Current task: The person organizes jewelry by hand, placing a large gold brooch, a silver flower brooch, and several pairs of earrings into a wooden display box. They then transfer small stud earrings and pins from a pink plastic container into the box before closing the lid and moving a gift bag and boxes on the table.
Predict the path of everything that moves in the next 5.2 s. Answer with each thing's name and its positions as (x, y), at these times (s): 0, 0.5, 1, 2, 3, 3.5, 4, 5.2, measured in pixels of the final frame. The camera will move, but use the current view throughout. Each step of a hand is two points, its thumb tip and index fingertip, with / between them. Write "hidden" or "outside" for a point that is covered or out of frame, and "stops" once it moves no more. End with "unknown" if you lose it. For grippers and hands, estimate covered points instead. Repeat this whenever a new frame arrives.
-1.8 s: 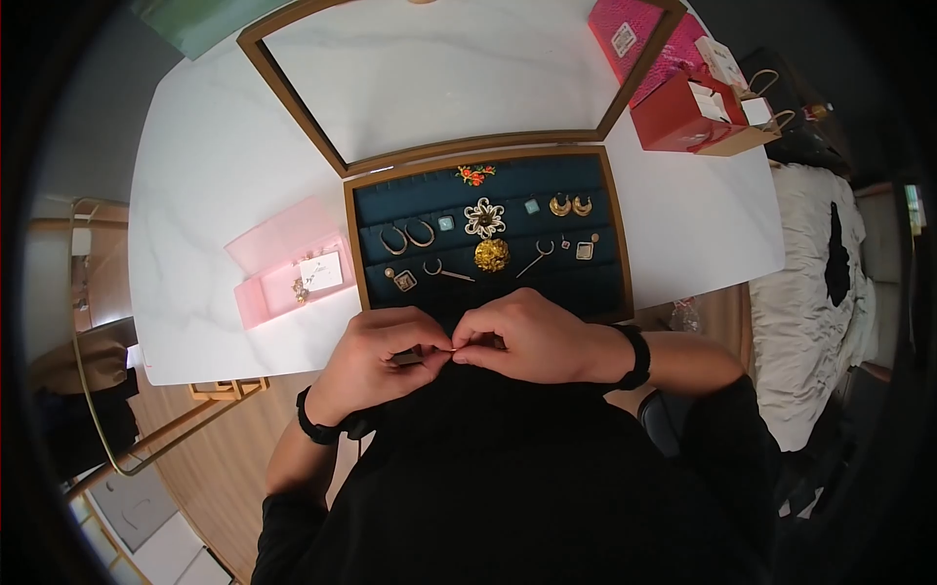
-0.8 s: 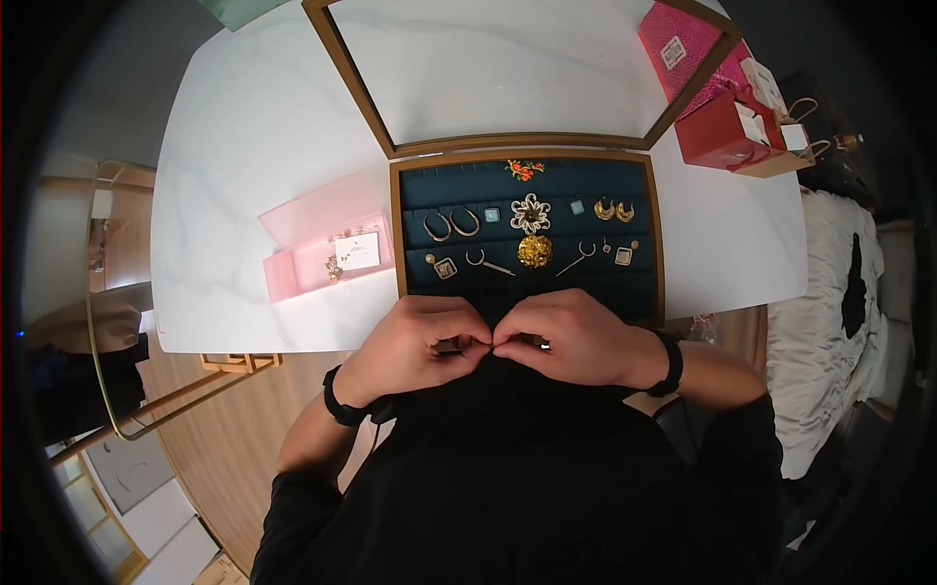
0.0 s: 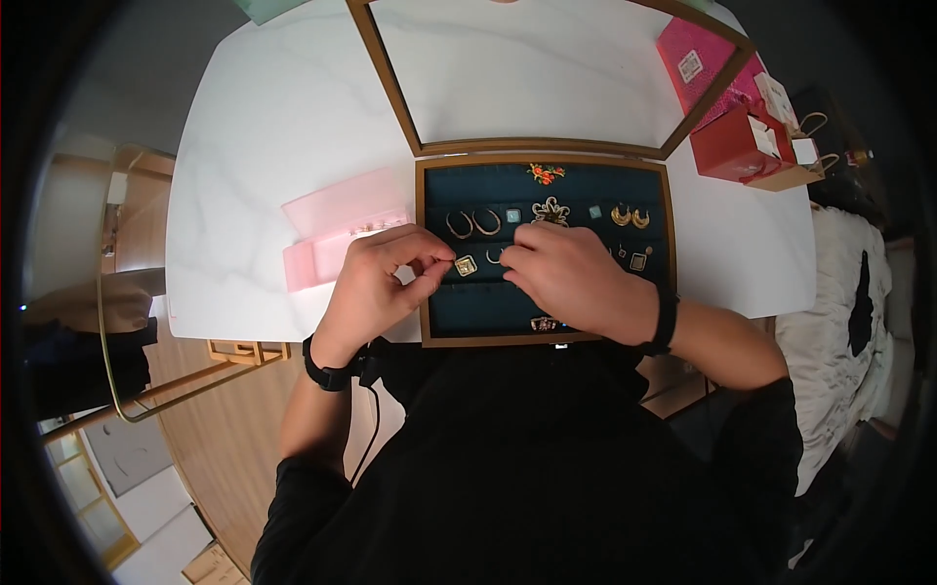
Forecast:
small square drop earring: (452, 260) (424, 275) (428, 278) (431, 283) stops
left hand: (440, 269)/(445, 260) (412, 283)/(416, 274) (416, 285)/(419, 277) (422, 288)/(421, 285) unknown
right hand: (515, 276)/(523, 272) (506, 260)/(511, 257) (510, 262)/(514, 259) (512, 253)/(515, 250) (516, 261)/(518, 259) (518, 262)/(518, 250) (519, 263)/(523, 248) (518, 268)/(529, 259)

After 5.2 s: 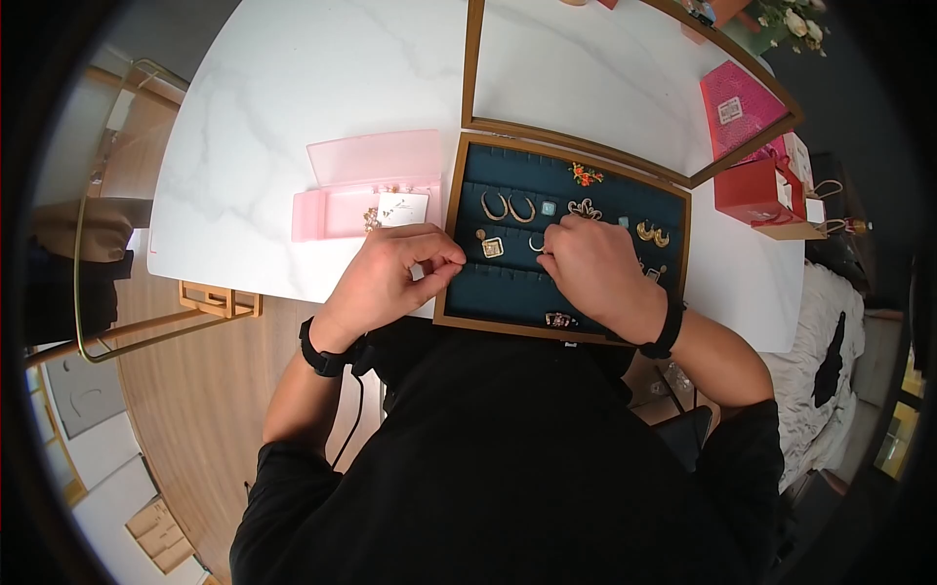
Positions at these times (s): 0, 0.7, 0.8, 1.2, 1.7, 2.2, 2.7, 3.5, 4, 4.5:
small square drop earring: (464, 263) hidden hidden hidden hidden hidden hidden (535, 240) hidden hidden
silver hoop earring with bar pendant: (536, 246) (554, 250) (554, 250) (563, 262) (564, 263) (559, 259) (547, 250) stops
left hand: (455, 266)/(456, 263) (494, 268)/(506, 259) (508, 268)/(524, 257) (529, 265)/(543, 257) (534, 268)/(554, 261) (532, 264)/(546, 259) (505, 230)/(515, 221) (526, 245)/(534, 236) (518, 233)/(528, 223) (518, 234)/(527, 224)
right hand: (545, 260)/(557, 254) (635, 278)/(636, 265) (626, 288)/(626, 275) (612, 279)/(620, 274) (608, 278)/(614, 273) (605, 278)/(611, 272) (614, 289)/(619, 274) (576, 272)/(582, 258) (572, 274)/(578, 258) (590, 304)/(599, 291)

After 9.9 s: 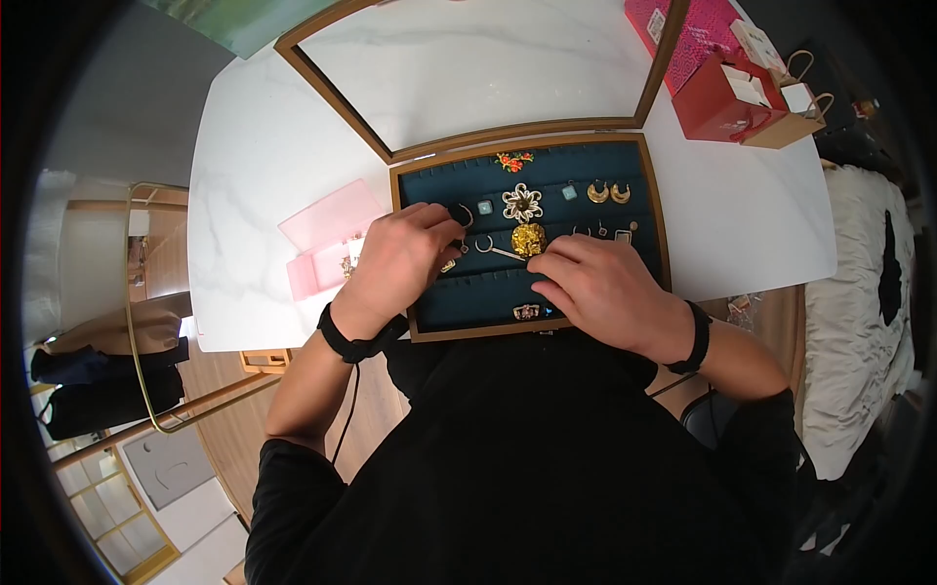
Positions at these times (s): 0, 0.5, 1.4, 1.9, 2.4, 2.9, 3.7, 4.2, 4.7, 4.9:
left hand: (454, 252)/(456, 236) (456, 246)/(455, 238) (405, 264)/(401, 257) (406, 268)/(401, 259) (411, 267)/(407, 259) (416, 271)/(412, 262) (310, 272)/(308, 261) (321, 275)/(325, 266) (327, 277)/(327, 269) (329, 273)/(333, 266)
right hand: (540, 290)/(544, 276) (539, 292)/(542, 276) (621, 233)/(623, 218) (604, 235)/(604, 213) (609, 240)/(611, 217) (615, 244)/(616, 228) (435, 297)/(430, 279) (382, 281)/(378, 272) (368, 249)/(362, 247) (363, 248)/(356, 248)

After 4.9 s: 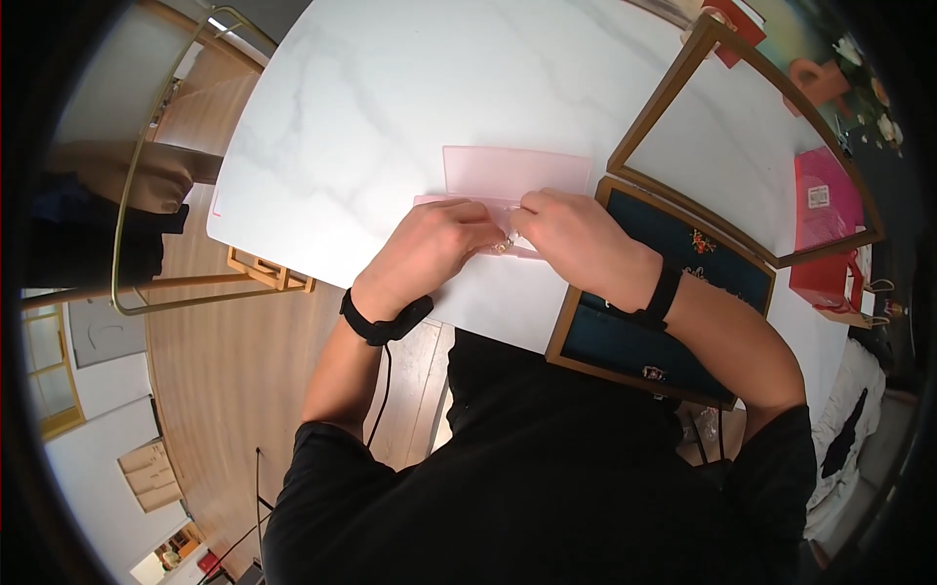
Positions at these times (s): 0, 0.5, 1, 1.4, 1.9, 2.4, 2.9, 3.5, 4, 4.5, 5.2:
pink plastic container: (505, 205) (509, 204) (506, 203) (506, 203) (506, 203) (506, 203) (507, 199) (524, 202) (519, 215) stops
small pearl stud earring: hidden hidden hidden hidden hidden hidden hidden (590, 254) hidden hidden (662, 347)
left hand: (486, 242)/(495, 236) (493, 248)/(496, 242) (473, 232)/(477, 223) (467, 234)/(471, 224) (471, 231)/(482, 220) (478, 231)/(491, 226) (492, 232)/(495, 222) (514, 245)/(523, 234) (629, 353)/(645, 345) (649, 342)/(671, 326) (636, 348)/(650, 339)
right hand: (538, 236)/(531, 231) (553, 228)/(544, 225) (560, 224)/(555, 224) (554, 227)/(552, 227) (554, 225)/(554, 226) (560, 222)/(552, 220) (553, 219)/(550, 219) (595, 264)/(596, 258) (665, 367)/(668, 355) (664, 361)/(670, 350) (660, 359)/(665, 349)

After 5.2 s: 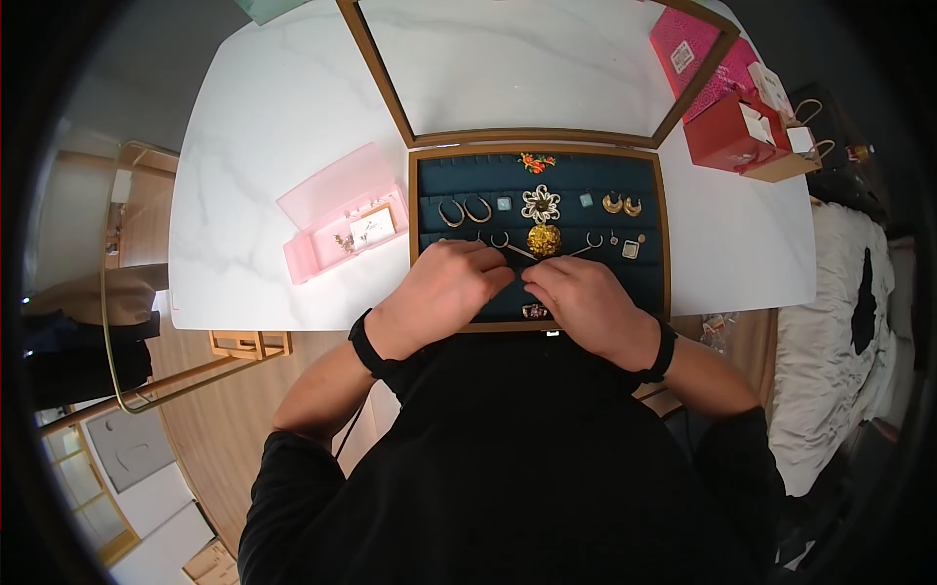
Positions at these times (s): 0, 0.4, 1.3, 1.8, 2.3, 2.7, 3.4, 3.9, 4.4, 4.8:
small pearl stud earring: (524, 281) (524, 280) hidden hidden hidden hidden hidden hidden hidden (484, 275)
left hand: (488, 292)/(501, 277) (495, 285)/(502, 270) (497, 288)/(499, 278) (486, 295)/(489, 275) (482, 297)/(483, 278) (496, 293)/(495, 279) (501, 286)/(493, 284) (497, 291)/(491, 280) (347, 283)/(341, 275) (322, 278)/(318, 268)
right hand: (528, 293)/(530, 281) (532, 292)/(533, 282) (532, 292)/(532, 280) (525, 292)/(525, 278) (524, 291)/(523, 281) (528, 290)/(531, 282) (538, 292)/(536, 288) (529, 289)/(532, 283) (477, 289)/(471, 271) (365, 234)/(358, 234)

